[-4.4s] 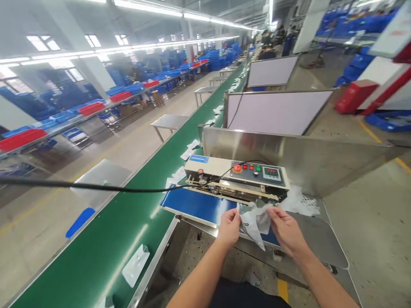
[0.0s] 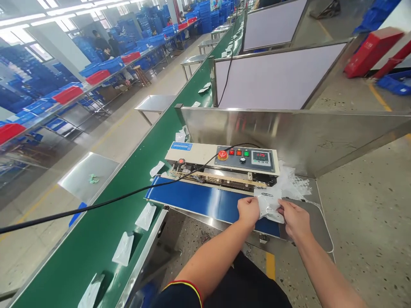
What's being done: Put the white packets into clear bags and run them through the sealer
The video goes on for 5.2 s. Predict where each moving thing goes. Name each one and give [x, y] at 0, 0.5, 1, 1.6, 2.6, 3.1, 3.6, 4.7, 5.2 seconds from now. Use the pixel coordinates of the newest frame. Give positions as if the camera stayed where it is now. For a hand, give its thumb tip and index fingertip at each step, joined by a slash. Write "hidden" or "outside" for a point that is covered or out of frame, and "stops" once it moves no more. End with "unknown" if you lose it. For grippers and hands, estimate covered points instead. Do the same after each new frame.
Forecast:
white packet: [268, 204] [163, 195] [163, 195] [163, 195] [163, 195] hidden hidden hidden hidden
white packet: [146, 216] [142, 209] [137, 222] [258, 225] [152, 204] stops
white packet: hidden hidden hidden [130, 221] [130, 221] [173, 218] [206, 216] [260, 204] [234, 197]
white packet: hidden hidden hidden hidden [111, 240] [111, 240] [111, 240] [111, 240] [141, 202]
left hand: [257, 195]/[259, 206] [146, 212]/[143, 207] [151, 221]/[153, 219] [257, 204]/[257, 213] [192, 195]/[193, 192] [149, 211]/[151, 210] [210, 201]/[212, 205] [252, 191]/[251, 202] [148, 206]/[142, 202]

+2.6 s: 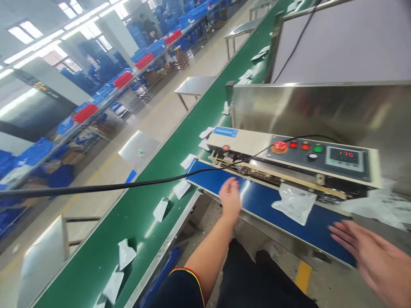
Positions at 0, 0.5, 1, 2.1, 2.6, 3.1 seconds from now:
white packet: [182, 188] [219, 199] [254, 210] [316, 211] [275, 194] [275, 194]
white packet: [161, 210] [161, 210] [161, 210] [161, 210] [179, 179] [172, 187]
left hand: [230, 183]/[230, 180] [183, 188]/[185, 188] [256, 194]/[255, 199] [312, 194]/[306, 206] [182, 184]/[178, 178] [173, 185]/[175, 186]

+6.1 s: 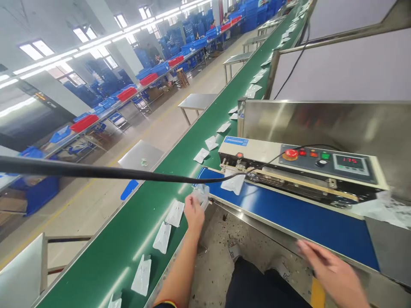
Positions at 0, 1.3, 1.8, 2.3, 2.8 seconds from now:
white packet: [201, 197] [368, 210] [250, 170] stops
white packet: [175, 213] [175, 213] [190, 193] [196, 183] [341, 218]
left hand: [195, 195]/[196, 195] [322, 199]/[317, 210] [186, 188]/[183, 187] [194, 185]/[196, 187] [321, 212]/[326, 213]
right hand: [299, 242]/[299, 245] [342, 207]/[345, 211] unknown

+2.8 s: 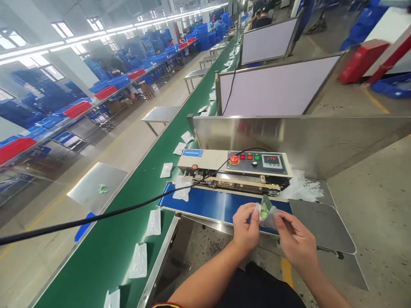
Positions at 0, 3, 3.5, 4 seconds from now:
white packet: [266, 212] [271, 207] [246, 202] [246, 202]
left hand: [254, 210]/[261, 209] [259, 195]/[260, 205] [162, 197]/[161, 200] [160, 201]/[163, 202]
right hand: [273, 216]/[275, 217] [287, 201]/[287, 204] unknown

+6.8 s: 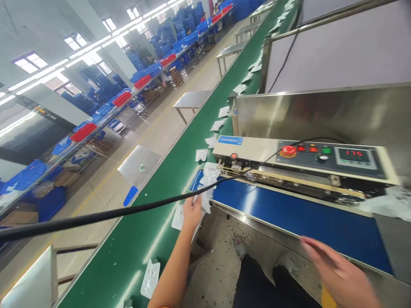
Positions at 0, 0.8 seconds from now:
white packet: [205, 198] [401, 238]
left hand: [201, 194]/[200, 199] [378, 217]/[371, 232]

